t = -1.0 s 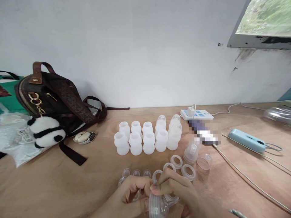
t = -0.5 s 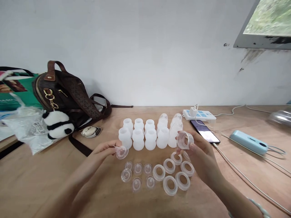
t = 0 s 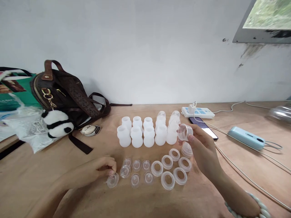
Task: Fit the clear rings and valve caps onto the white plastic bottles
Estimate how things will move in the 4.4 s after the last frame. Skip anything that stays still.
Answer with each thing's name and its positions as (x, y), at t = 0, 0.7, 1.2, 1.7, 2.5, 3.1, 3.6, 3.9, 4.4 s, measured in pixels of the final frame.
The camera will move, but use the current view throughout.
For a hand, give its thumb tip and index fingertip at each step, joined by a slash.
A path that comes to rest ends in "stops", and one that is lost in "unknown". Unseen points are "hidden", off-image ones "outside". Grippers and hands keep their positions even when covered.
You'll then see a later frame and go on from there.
clear screw ring with spoon tip: (184, 132) (182, 133) (167, 147) (166, 169) (167, 166) (167, 167) (169, 162) (168, 166) (166, 169)
small clear valve cap: (113, 179) (117, 162) (117, 161) (118, 162) (118, 169) stops
small clear valve cap: (125, 172) (125, 172) (122, 176) (121, 179) stops
left hand: (116, 169)/(111, 177) (110, 166)/(112, 164) (121, 178)/(119, 181) (119, 186)/(121, 156) (118, 185)/(121, 167) (119, 180)/(119, 157) (170, 211)/(177, 199) outside/(174, 189) outside/(178, 203)
right hand: (185, 133)/(181, 129) (182, 135)/(179, 131) (168, 154)/(162, 143) (171, 176)/(166, 173) (172, 174)/(165, 169) (173, 174)/(164, 168) (174, 169)/(166, 163) (175, 173)/(167, 170) (171, 160)/(164, 156)

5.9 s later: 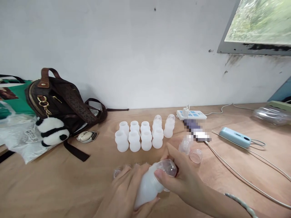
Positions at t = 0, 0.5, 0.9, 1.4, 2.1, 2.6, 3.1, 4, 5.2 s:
white plastic bottle: (148, 187) (112, 163) (135, 158) (137, 164) (138, 171) (131, 160) (135, 169) (167, 128) (171, 136)
clear dome cover: (167, 169) (254, 135) (198, 152) (194, 152) stops
clear screw ring with spoon tip: hidden (123, 150) (147, 150) (152, 161) (156, 163) (151, 155) (155, 157) (188, 133) (146, 171)
left hand: (157, 190)/(154, 169) (123, 166)/(119, 150) (142, 162)/(139, 146) (140, 169)/(136, 155) (137, 177)/(137, 165) (128, 161)/(127, 153) (135, 173)/(133, 165) (112, 163)/(120, 144) (142, 168)/(148, 174)
right hand: (149, 172)/(160, 170) (224, 137)/(231, 135) (197, 156)/(197, 145) (153, 166)/(152, 154) (149, 151)/(156, 161) (151, 166)/(153, 141) (149, 160)/(148, 155) (183, 135)/(181, 129) (152, 172)/(148, 175)

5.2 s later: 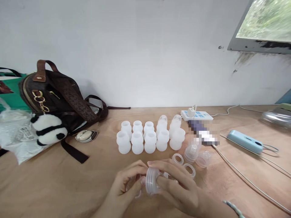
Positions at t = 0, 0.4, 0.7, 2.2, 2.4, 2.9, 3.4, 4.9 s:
clear screw ring with spoon tip: (153, 181) (146, 189) (147, 196) (160, 191) (162, 187) (199, 134) (186, 136) (180, 170)
small clear valve cap: (144, 180) hidden hidden hidden hidden (136, 163) (117, 166) (123, 166)
left hand: (148, 178)/(155, 185) (153, 184)/(154, 190) (154, 187)/(157, 192) (164, 184)/(159, 197) (167, 181)/(158, 188) (139, 163)/(130, 172) (117, 162)/(113, 171) (115, 163)/(125, 160)
right hand: (161, 184)/(155, 186) (162, 192)/(153, 193) (152, 196)/(144, 184) (171, 192)/(158, 186) (169, 187)/(160, 178) (200, 136)/(193, 137) (187, 135)/(183, 136) (183, 167)/(173, 164)

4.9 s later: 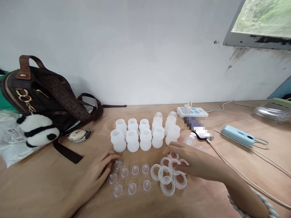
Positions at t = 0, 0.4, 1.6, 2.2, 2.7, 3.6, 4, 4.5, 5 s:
white plastic bottle: (157, 123) (157, 123) hidden (120, 145) (126, 150) (146, 166) (139, 163) (143, 165) (127, 155)
clear dome cover: (158, 116) (158, 116) (193, 140) (209, 123) (200, 152) stops
clear screw ring with spoon tip: hidden hidden hidden (139, 127) (145, 132) (165, 159) (162, 158) (162, 157) (160, 159)
left hand: (110, 162)/(120, 159) (103, 163)/(114, 160) unknown
right hand: (177, 164)/(167, 161) (164, 118)/(160, 115) (198, 133)/(202, 144) (203, 125)/(208, 121) (202, 140)/(205, 136) (156, 150)/(163, 159) (155, 163)/(156, 152) (163, 144)/(157, 153) (160, 166)/(157, 161)

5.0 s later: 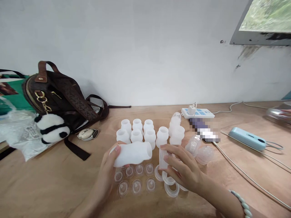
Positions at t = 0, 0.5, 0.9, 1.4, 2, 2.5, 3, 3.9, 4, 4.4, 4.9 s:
white plastic bottle: (132, 154) (143, 153) (166, 147) (164, 140) stops
clear screw ring with spoon tip: (164, 159) (164, 164) (182, 149) (175, 145) (164, 151) (150, 174) (148, 177) (152, 188) (153, 190) (156, 190) (188, 131)
left hand: (121, 143)/(128, 150) (141, 159)/(137, 148) (136, 157)/(134, 144) (135, 158)/(137, 146) (140, 161)/(144, 155) (152, 168)/(158, 177) (158, 177)/(159, 178) (157, 189)/(160, 190) (158, 190)/(161, 190) (155, 185)/(161, 188) (144, 167)/(140, 179)
right hand: (164, 165)/(161, 160) (160, 176)/(159, 153) (176, 152)/(174, 144) (169, 146)/(169, 140) (161, 159)/(165, 151) (161, 179)/(154, 176) (160, 181)/(151, 181) (151, 205)/(147, 178) (151, 212)/(148, 184) (153, 217)/(154, 181) (192, 127)/(187, 133)

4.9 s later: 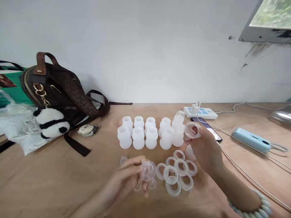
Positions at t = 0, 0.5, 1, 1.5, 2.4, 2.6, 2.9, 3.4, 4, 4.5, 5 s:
clear screw ring with spoon tip: (192, 130) (175, 160) (179, 169) stops
small clear valve cap: (147, 170) (143, 158) (140, 158) (135, 158) (135, 159) (135, 159) (135, 159) (135, 159) (135, 159) (135, 159) hidden
white plastic bottle with clear cover: (178, 120) (178, 120) (178, 120) (178, 120) (178, 120) (178, 120) (180, 121) (203, 108) (145, 150) (135, 140) (148, 155)
left hand: (147, 166)/(142, 179) (142, 152)/(137, 164) (138, 152)/(134, 164) (132, 152)/(131, 162) (128, 155)/(135, 159) (129, 155)/(135, 159) (130, 155)/(136, 158) (131, 149)/(135, 150) (138, 164)/(135, 147) (128, 152)/(124, 138) (138, 165)/(138, 151)
right hand: (197, 126)/(192, 132) (178, 168)/(170, 162) (175, 165)/(174, 161) (189, 128)/(187, 124) (179, 127)/(177, 116) (183, 126)/(180, 117) (184, 125)/(181, 119) (227, 108)/(218, 100) (211, 151)/(177, 123) (205, 121)/(205, 129) (187, 134)/(180, 126)

